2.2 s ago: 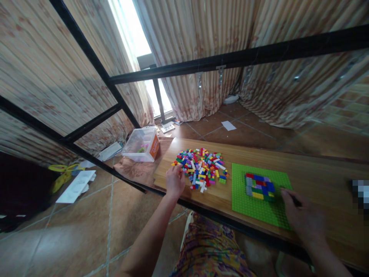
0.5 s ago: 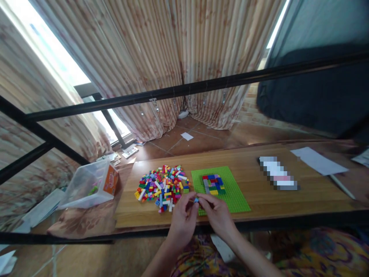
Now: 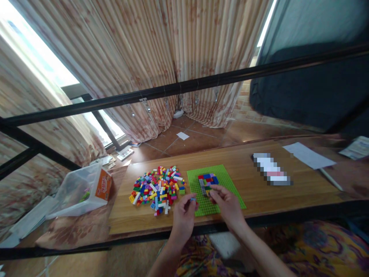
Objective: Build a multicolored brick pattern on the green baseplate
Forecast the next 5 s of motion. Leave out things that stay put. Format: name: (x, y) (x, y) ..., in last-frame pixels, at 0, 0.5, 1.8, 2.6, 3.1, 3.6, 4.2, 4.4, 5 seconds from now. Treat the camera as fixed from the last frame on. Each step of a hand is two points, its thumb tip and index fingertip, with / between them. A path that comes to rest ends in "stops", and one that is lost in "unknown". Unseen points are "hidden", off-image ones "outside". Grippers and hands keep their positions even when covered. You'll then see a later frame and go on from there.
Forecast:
small black brick: (206, 180) (217, 174) (211, 176) stops
small light blue brick: (193, 201) (187, 203) (189, 203) (189, 204) (201, 219) (206, 212) (201, 207) (201, 198) hidden
small red brick: hidden hidden hidden hidden hidden (211, 212) (222, 206) (232, 196) (233, 181)
left hand: (195, 200)/(197, 196) (189, 204)/(192, 201) (190, 204)/(193, 202) (194, 206)/(193, 203) (205, 223)/(204, 216) (211, 216)/(209, 210) (204, 212)/(203, 204) (202, 201)/(205, 197) (211, 183)/(212, 177)
right hand: (211, 189)/(209, 187) (218, 172)/(215, 173) (211, 177)/(211, 179) (213, 194)/(209, 193) (205, 222)/(203, 222) (212, 214)/(209, 213) (223, 206)/(221, 205) (233, 197)/(231, 196) (236, 183)/(234, 183)

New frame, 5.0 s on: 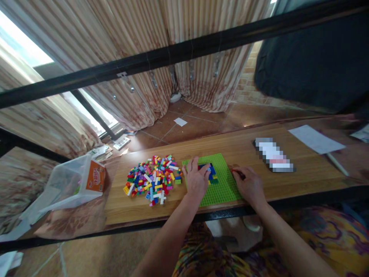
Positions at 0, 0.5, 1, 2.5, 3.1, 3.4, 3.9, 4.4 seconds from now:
small red brick: (232, 169) (232, 170) (233, 171) (232, 170) (218, 173) (174, 184) hidden hidden
left hand: (208, 172)/(210, 166) (205, 174)/(205, 169) (205, 176)/(205, 171) (193, 191)/(197, 179) (198, 198)/(200, 191) (204, 208)/(203, 205) stops
right hand: (234, 172)/(233, 172) (234, 172)/(233, 172) (234, 172)/(233, 172) (234, 172)/(233, 172) (219, 176)/(218, 174) (176, 185)/(174, 188) (179, 185)/(176, 182) (178, 184)/(177, 182)

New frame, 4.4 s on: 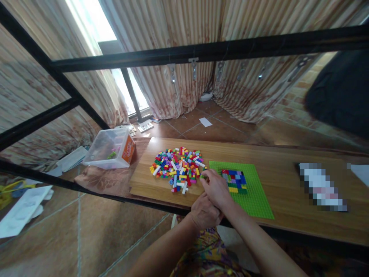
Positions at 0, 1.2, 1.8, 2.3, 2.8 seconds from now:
lime green brick: (204, 177) (232, 176) stops
left hand: (223, 211)/(223, 207) (225, 206)/(225, 205) stops
right hand: (203, 179)/(201, 177) (232, 177)/(233, 175) (236, 171)/(244, 167) (234, 171)/(240, 168) (236, 170)/(239, 168)

